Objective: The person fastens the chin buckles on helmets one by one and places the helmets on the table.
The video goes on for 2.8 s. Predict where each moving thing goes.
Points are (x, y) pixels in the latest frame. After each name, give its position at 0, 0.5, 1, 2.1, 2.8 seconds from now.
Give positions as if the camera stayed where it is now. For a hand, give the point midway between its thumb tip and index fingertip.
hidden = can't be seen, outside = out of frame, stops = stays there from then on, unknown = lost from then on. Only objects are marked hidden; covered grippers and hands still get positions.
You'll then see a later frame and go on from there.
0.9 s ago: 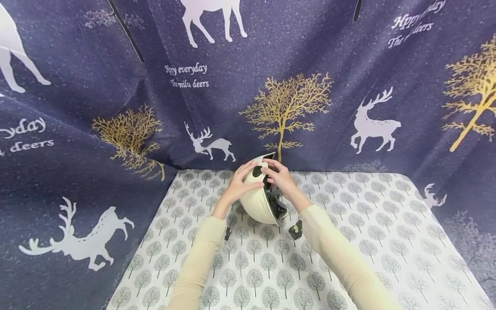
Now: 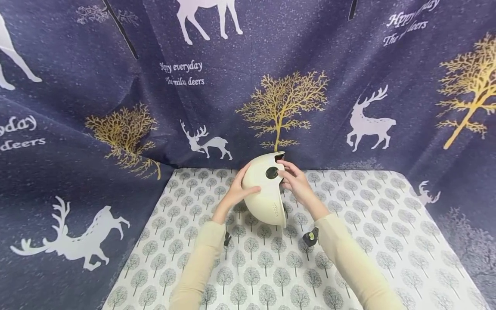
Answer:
cream helmet: (264, 189) (256, 190) (247, 192) (263, 192) (266, 192)
left hand: (254, 174) (244, 178) (235, 179) (249, 175) (247, 179)
right hand: (277, 167) (272, 171) (266, 173) (295, 164) (281, 171)

